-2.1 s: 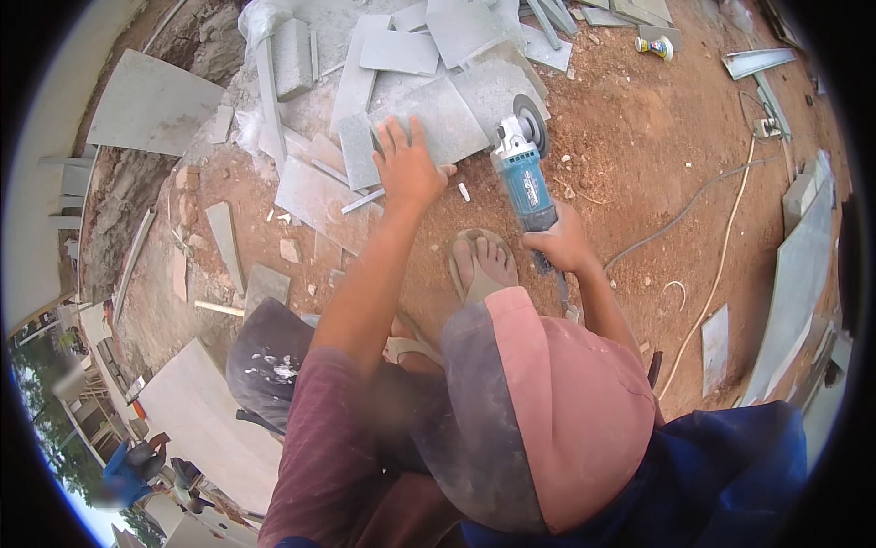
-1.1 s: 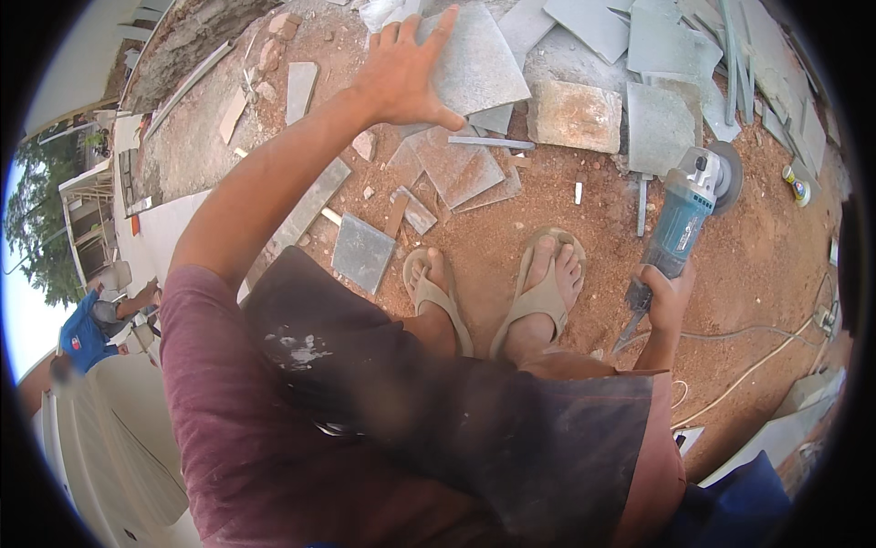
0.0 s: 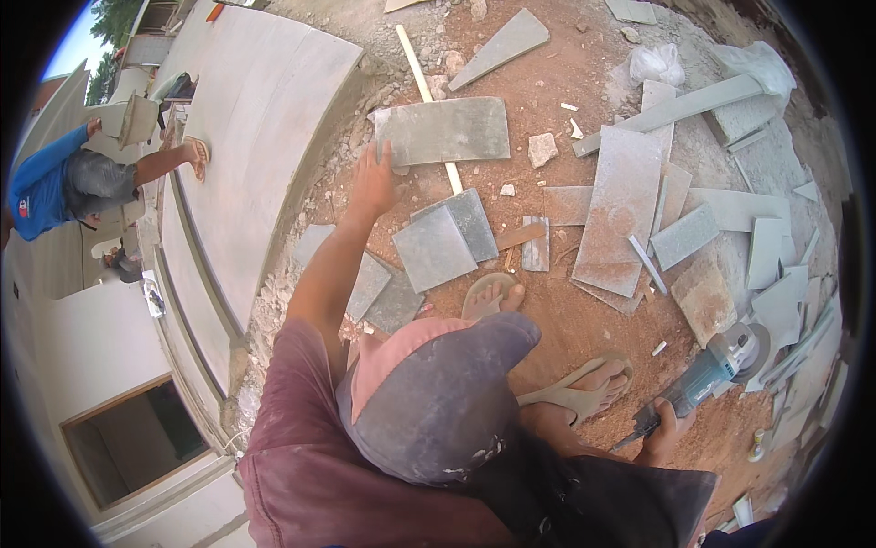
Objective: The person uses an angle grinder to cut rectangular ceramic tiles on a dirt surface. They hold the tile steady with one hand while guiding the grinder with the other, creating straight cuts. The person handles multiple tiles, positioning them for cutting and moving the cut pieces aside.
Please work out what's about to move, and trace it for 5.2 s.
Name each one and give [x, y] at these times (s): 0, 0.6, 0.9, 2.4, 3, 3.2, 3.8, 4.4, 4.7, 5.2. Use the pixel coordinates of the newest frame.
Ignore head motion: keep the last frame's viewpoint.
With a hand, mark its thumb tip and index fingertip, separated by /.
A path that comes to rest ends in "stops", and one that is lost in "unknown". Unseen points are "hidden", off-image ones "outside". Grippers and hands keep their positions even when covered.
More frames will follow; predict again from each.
teal angle grinder: [702, 377] [700, 386] [693, 395] [671, 439] [668, 426] [669, 425] [678, 412] [691, 402] [720, 340] [722, 320]
gray-brown rectangular tile: [442, 132] [456, 123] [476, 124] [727, 357] [715, 330] [717, 332] [720, 328] [729, 340] [729, 355] [729, 344]
left hand: [405, 189]/[386, 137] [411, 177]/[426, 101] [417, 174]/[419, 102] [653, 313]/[748, 294] [700, 272]/[719, 204] [667, 265]/[668, 219] [660, 288]/[656, 269] [672, 322]/[715, 286] [666, 317]/[710, 287] [667, 306]/[711, 291]
right hand: [665, 401]/[672, 389] [663, 411]/[669, 397] [652, 418]/[663, 404] [628, 446]/[643, 439] [626, 434]/[642, 427] [628, 432]/[642, 425] [637, 422]/[651, 416] [649, 414]/[664, 406] [675, 364]/[688, 358] [680, 342]/[691, 342]

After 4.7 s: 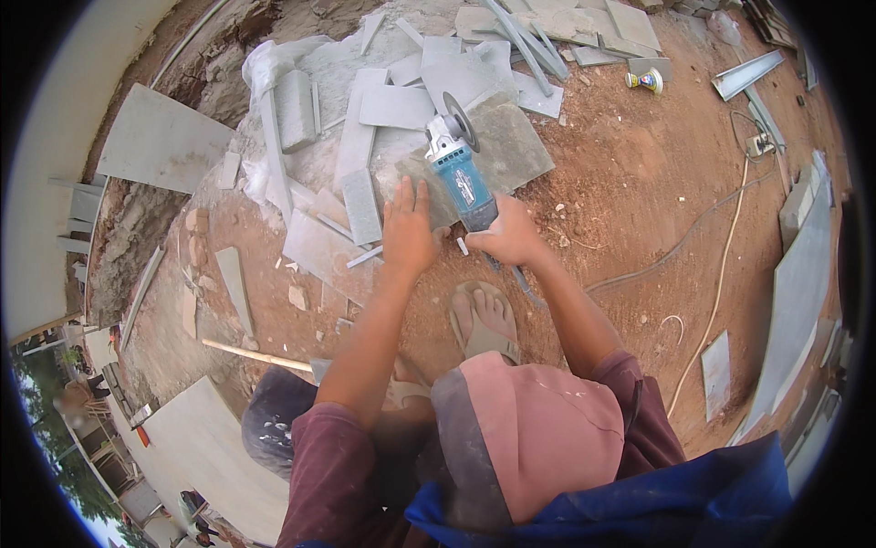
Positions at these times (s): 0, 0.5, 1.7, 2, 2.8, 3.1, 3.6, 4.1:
right hand: [467, 239]/[482, 212] [452, 228]/[472, 204] [452, 227]/[475, 201] [451, 228]/[474, 203] [450, 233]/[472, 211] [462, 235]/[476, 214] [464, 244]/[483, 218] [469, 251]/[482, 228]

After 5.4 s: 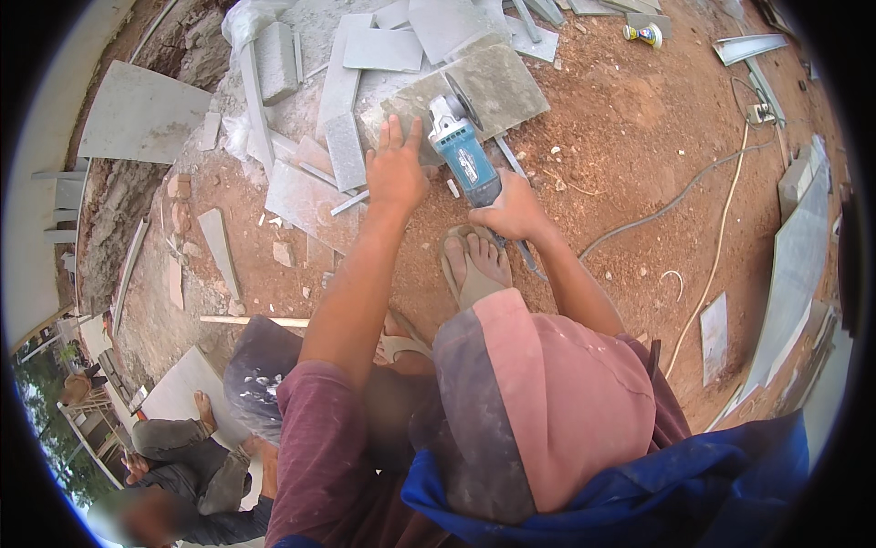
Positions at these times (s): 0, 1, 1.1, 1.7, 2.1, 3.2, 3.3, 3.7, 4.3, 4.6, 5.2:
teal angle grinder: [463, 153] [476, 175] [477, 178] [484, 188] [486, 192] [479, 180] [479, 179] [478, 177] [474, 173] [473, 169] [471, 165]
right hand: [473, 216]/[483, 193] [483, 237]/[496, 208] [483, 238]/[498, 210] [490, 246]/[502, 221] [491, 249]/[502, 224] [484, 238]/[496, 211] [484, 237]/[496, 210] [483, 235]/[495, 207] [482, 229]/[491, 204] [478, 226]/[489, 202] [476, 222]/[487, 197]

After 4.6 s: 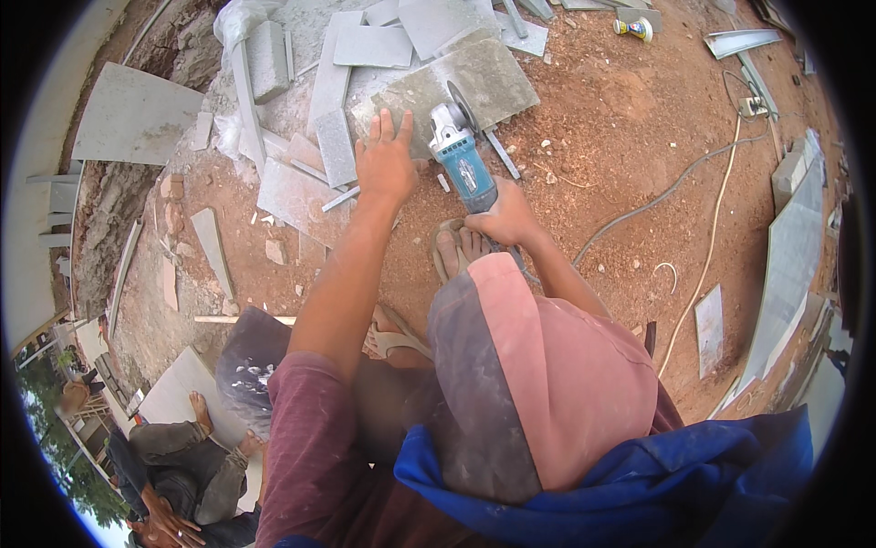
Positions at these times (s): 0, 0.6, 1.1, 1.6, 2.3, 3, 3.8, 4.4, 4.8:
teal angle grinder: [463, 163] [461, 159] [457, 155] [454, 148] [450, 141] [447, 135] [442, 126] [439, 120] [438, 117]
right hand: [469, 220]/[480, 196] [466, 216]/[477, 191] [463, 212]/[471, 187] [461, 205]/[466, 183] [457, 200]/[462, 170] [454, 193]/[462, 171] [450, 185]/[458, 167] [447, 178]/[460, 158] [447, 174]/[461, 154]

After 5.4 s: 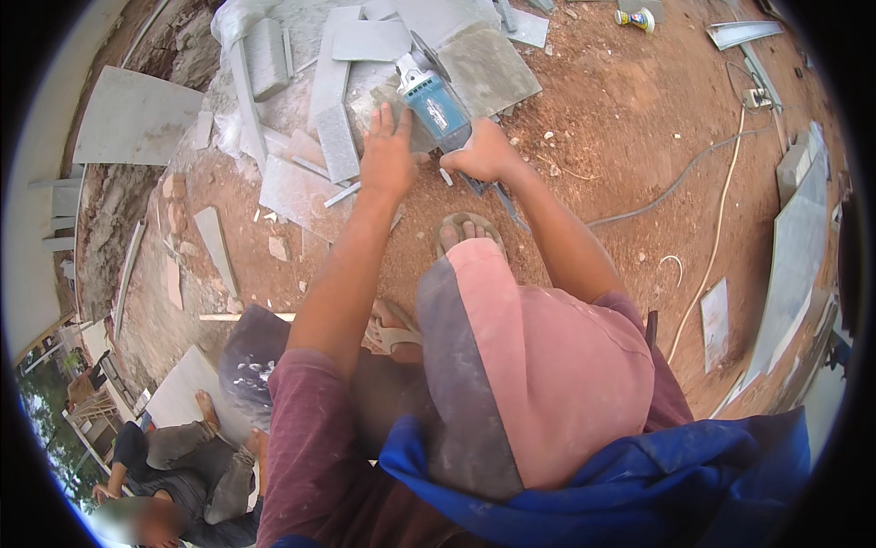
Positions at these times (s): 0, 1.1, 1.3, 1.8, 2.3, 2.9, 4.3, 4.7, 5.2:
teal angle grinder: [434, 104] [419, 83] [416, 79] [413, 76] [415, 75] [416, 75] [420, 81] stops
right hand: [446, 164]/[463, 154] [433, 142]/[452, 131] [427, 134]/[447, 121] [426, 132]/[443, 125] [429, 131]/[443, 125] [430, 132]/[444, 126] [436, 139]/[448, 133] stops

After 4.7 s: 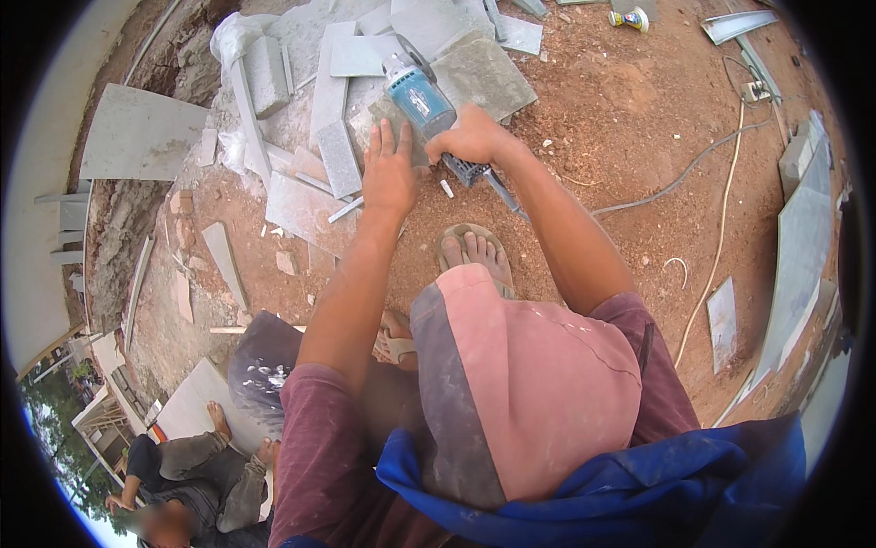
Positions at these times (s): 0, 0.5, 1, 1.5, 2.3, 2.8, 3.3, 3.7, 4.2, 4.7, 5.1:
teal angle grinder: [418, 97] [419, 97] [422, 100] [423, 102] [427, 107] [428, 109] [428, 110] [429, 112] [431, 113] stops
right hand: [435, 157]/[449, 149] [435, 154]/[448, 147] [438, 158]/[450, 150] [439, 160]/[451, 153] [442, 165]/[454, 157] [444, 169]/[456, 163] [445, 168]/[455, 162] [446, 171]/[456, 164] [446, 173]/[459, 167] stops

